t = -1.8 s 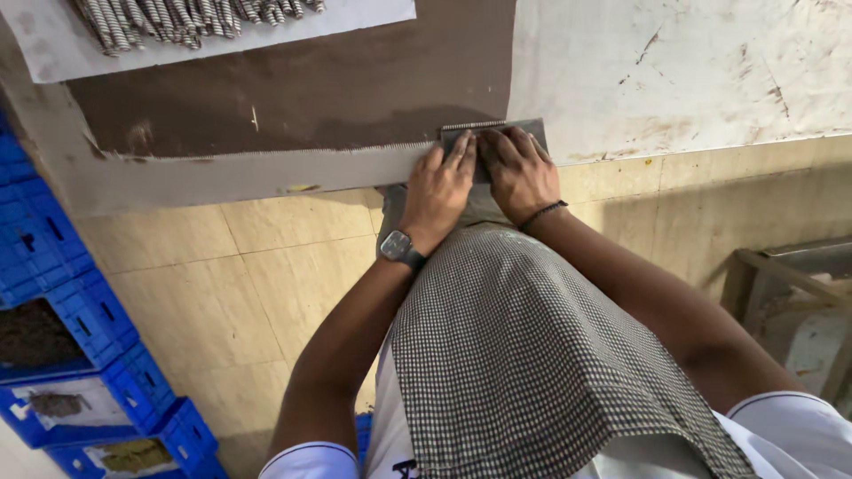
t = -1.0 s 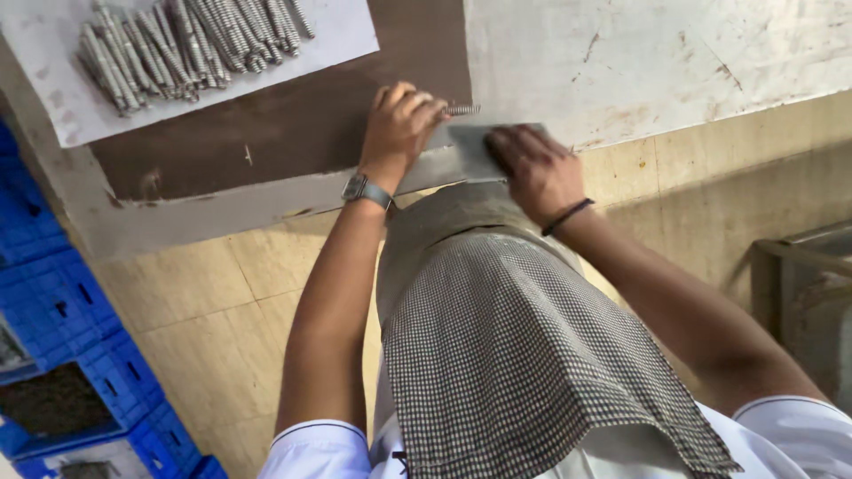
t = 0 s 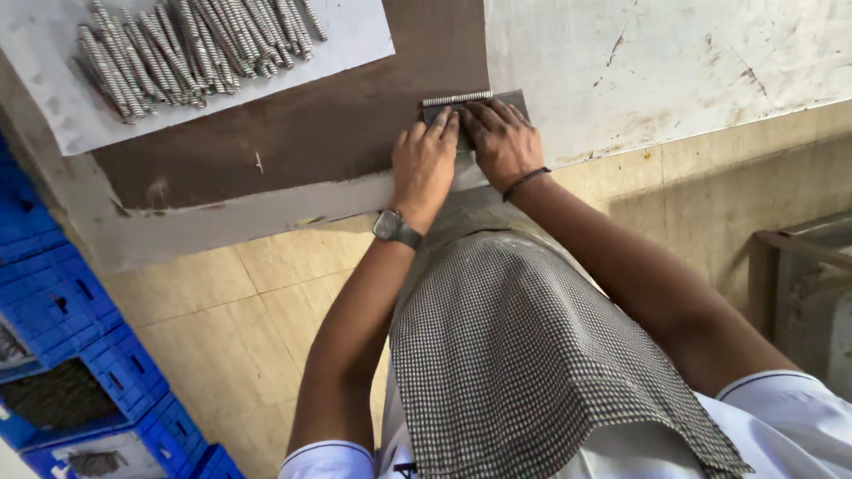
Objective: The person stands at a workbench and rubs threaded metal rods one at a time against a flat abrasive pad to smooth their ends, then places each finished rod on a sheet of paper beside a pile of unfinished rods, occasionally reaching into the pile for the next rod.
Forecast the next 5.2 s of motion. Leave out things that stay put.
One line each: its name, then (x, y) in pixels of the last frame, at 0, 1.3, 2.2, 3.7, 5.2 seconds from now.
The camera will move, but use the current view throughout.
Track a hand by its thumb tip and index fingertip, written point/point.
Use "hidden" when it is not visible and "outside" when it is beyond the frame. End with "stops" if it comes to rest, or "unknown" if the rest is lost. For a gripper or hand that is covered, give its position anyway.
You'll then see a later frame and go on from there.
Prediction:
flat metal scraper: (475, 121) (478, 115) (528, 98) (511, 79) (473, 46)
striped rod: (457, 98) hidden (467, 130) stops
left hand: (445, 142)/(453, 116) (453, 133)/(456, 106) (456, 105)/(451, 76) (467, 118)/(468, 73) (445, 75)/(450, 42)
right hand: (479, 131)/(465, 110) (479, 122)/(467, 100) (528, 106)/(513, 87) (512, 83)/(500, 64) (475, 63)/(463, 39)

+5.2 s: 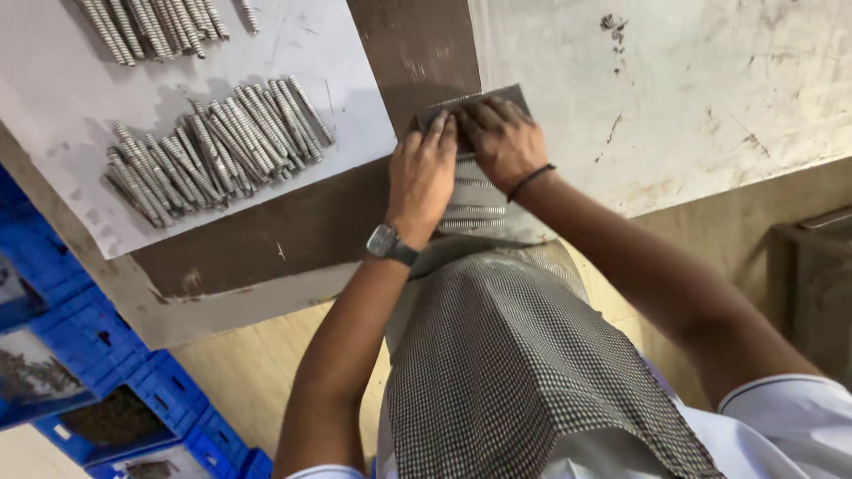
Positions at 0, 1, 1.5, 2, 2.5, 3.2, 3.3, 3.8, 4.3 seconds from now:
flat metal scraper: (474, 118) (545, 128) (488, 82) (492, 191) (419, 208) (603, 87) (590, 94) (509, 69) (474, 81)
small bunch of striped rods: hidden hidden hidden (464, 210) (386, 191) (143, 167) stops
left hand: (448, 148)/(452, 116) (448, 100)/(443, 84) (444, 232)/(453, 231) (419, 222)/(429, 216) (394, 179)/(384, 161) (202, 154)/(150, 143) (246, 159)/(204, 140) (485, 114)/(478, 67) (443, 119)/(445, 81)
right hand: (478, 133)/(464, 111) (560, 133)/(543, 115) (488, 90)/(505, 45) (494, 196)/(490, 152) (440, 213)/(432, 187) (596, 110)/(600, 76) (595, 106)/(579, 87) (513, 76)/(498, 62) (473, 91)/(455, 66)

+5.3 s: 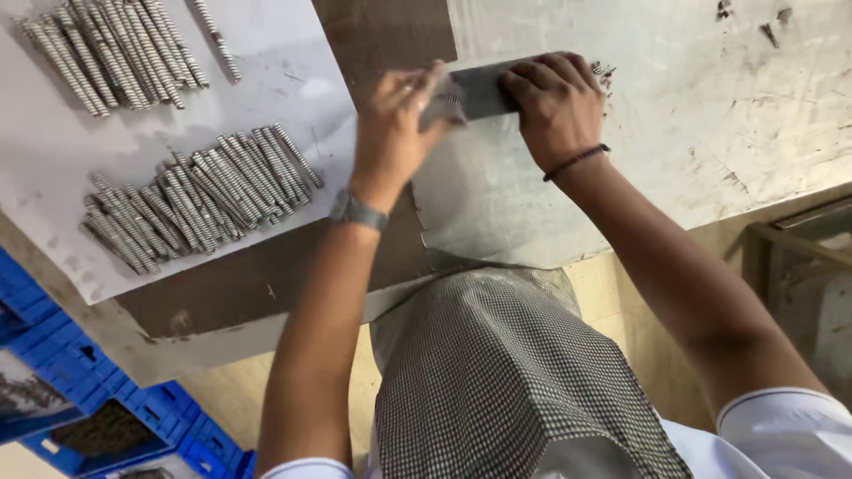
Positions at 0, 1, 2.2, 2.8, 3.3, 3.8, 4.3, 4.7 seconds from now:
flat metal scraper: (513, 87) (441, 61) (436, 43) (439, 7) (519, 13) (546, 25) outside (434, 7)
striped rod: hidden (413, 29) hidden hidden (430, 60) stops
striped rod: hidden hidden (404, 1) outside outside outside hidden hidden
left hand: (458, 121)/(445, 72) (407, 96)/(411, 56) (404, 77)/(407, 40) (374, 4)/outside (407, 13)/outside (433, 8)/outside (457, 62)/outside (405, 46)/(404, 4)
right hand: (522, 89)/(505, 77) (445, 68)/(425, 46) (436, 52)/(419, 25) (439, 10)/outside (540, 10)/outside (577, 39)/(545, 10) (488, 2)/outside (434, 15)/outside

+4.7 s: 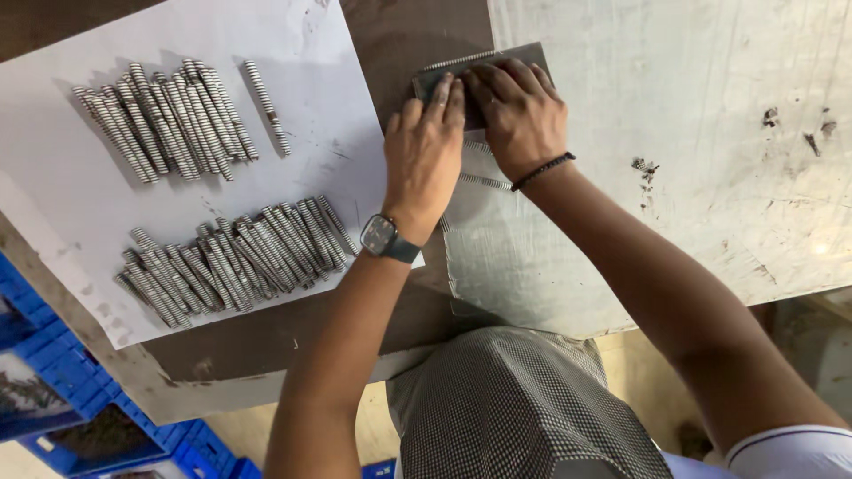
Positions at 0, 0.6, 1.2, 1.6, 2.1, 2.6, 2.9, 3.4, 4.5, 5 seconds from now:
flat metal scraper: (483, 89) (474, 70) (481, 54) (535, 62) (476, 53) (468, 27) (473, 22) (528, 16) outside outside
striped rod: (458, 59) (449, 36) (459, 18) hidden hidden hidden hidden (470, 64) stops
striped rod: hidden hidden hidden hidden (449, 23) outside outside hidden hidden hidden
left hand: (451, 121)/(453, 82) (439, 99)/(445, 66) (422, 26)/(439, 5) (481, 96)/(485, 41) (438, 90)/(445, 50) (430, 63)/(440, 24) (394, 14)/outside (489, 77)/(482, 14) outside (467, 24)/outside
right hand: (484, 98)/(470, 73) (475, 80)/(458, 51) (489, 65)/(465, 41) (554, 55)/(539, 44) (475, 61)/(459, 35) (470, 37)/(453, 9) (474, 24)/outside (544, 25)/outside outside outside

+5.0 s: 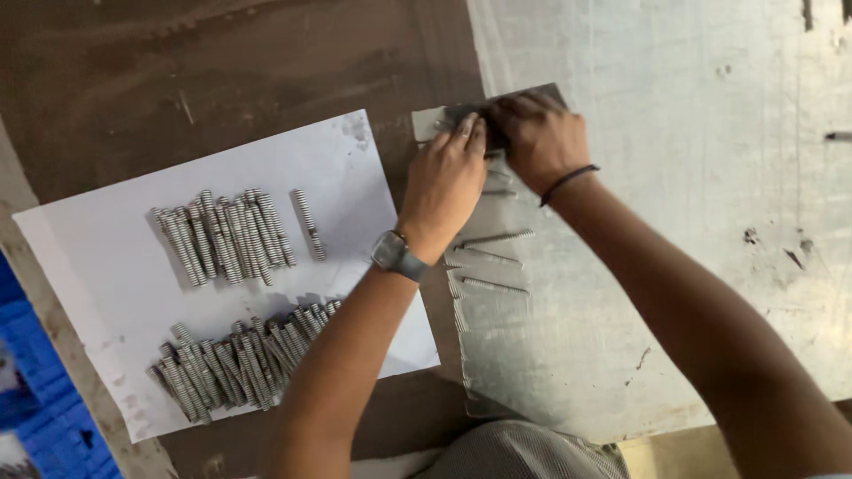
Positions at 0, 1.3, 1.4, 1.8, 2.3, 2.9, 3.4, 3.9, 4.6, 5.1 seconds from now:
flat metal scraper: (506, 120) (518, 89) (495, 89) (465, 87) (482, 75) (463, 66) (464, 34) (513, 33) outside (509, 20)
striped rod: hidden (443, 96) hidden hidden hidden hidden (460, 105) stops
striped rod: hidden hidden hidden (441, 59) (450, 33) hidden hidden (455, 71) stops
striped rod: hidden hidden hidden hidden hidden (438, 37) outside (448, 44) stops
left hand: (478, 159)/(476, 116) (482, 135)/(477, 90) (466, 126)/(466, 89) (433, 110)/(437, 80) (441, 42)/(438, 20) (427, 91)/(430, 62) (396, 27)/outside (459, 64)/(449, 12) (402, 12)/outside outside
right hand: (503, 123)/(489, 109) (523, 97)/(507, 78) (491, 96)/(480, 79) (462, 95)/(447, 69) (493, 72)/(476, 56) (461, 79)/(448, 55) (468, 40)/(445, 11) (530, 31)/(511, 16) (446, 3)/outside (518, 34)/outside

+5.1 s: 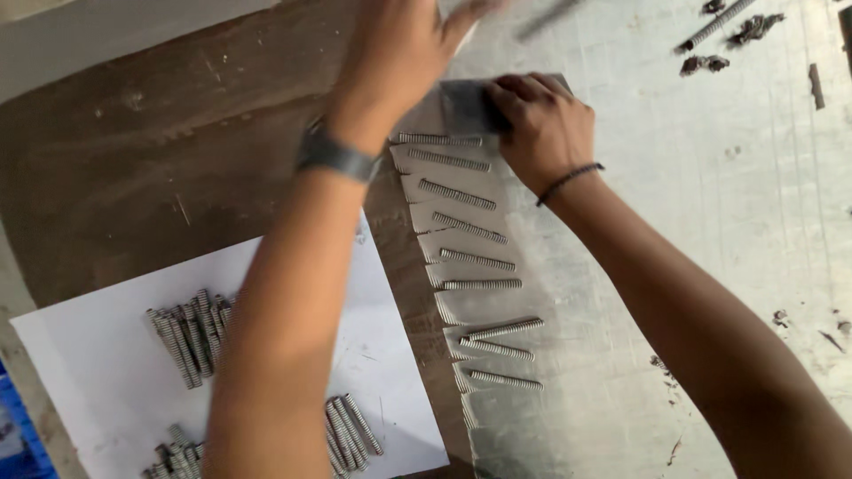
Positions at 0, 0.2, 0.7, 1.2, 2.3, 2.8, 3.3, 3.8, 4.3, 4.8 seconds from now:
flat metal scraper: (503, 105) (487, 78) (420, 50) (446, 67) (459, 53) (517, 116) (513, 202) (511, 261) (537, 378) outside
striped rod: (550, 16) (636, 66) (636, 66) (636, 66) (636, 66) (636, 66) (636, 66) hidden hidden hidden
striped rod: hidden hidden (399, 21) (424, 8) outside outside outside hidden hidden hidden
large bunch of striped rods: hidden hidden hidden hidden hidden hidden hidden (468, 275) (489, 361) (370, 455)
left hand: (488, 31)/(466, 6) (452, 133)/(442, 73) (382, 73)/(388, 46) (407, 22)/(402, 2) (365, 43)/outside unknown
right hand: (514, 118)/(491, 87) (475, 89)/(466, 68) (419, 60)/(405, 39) (467, 54)/(447, 37) (465, 58)/(445, 36) (528, 113)/(513, 93) unknown

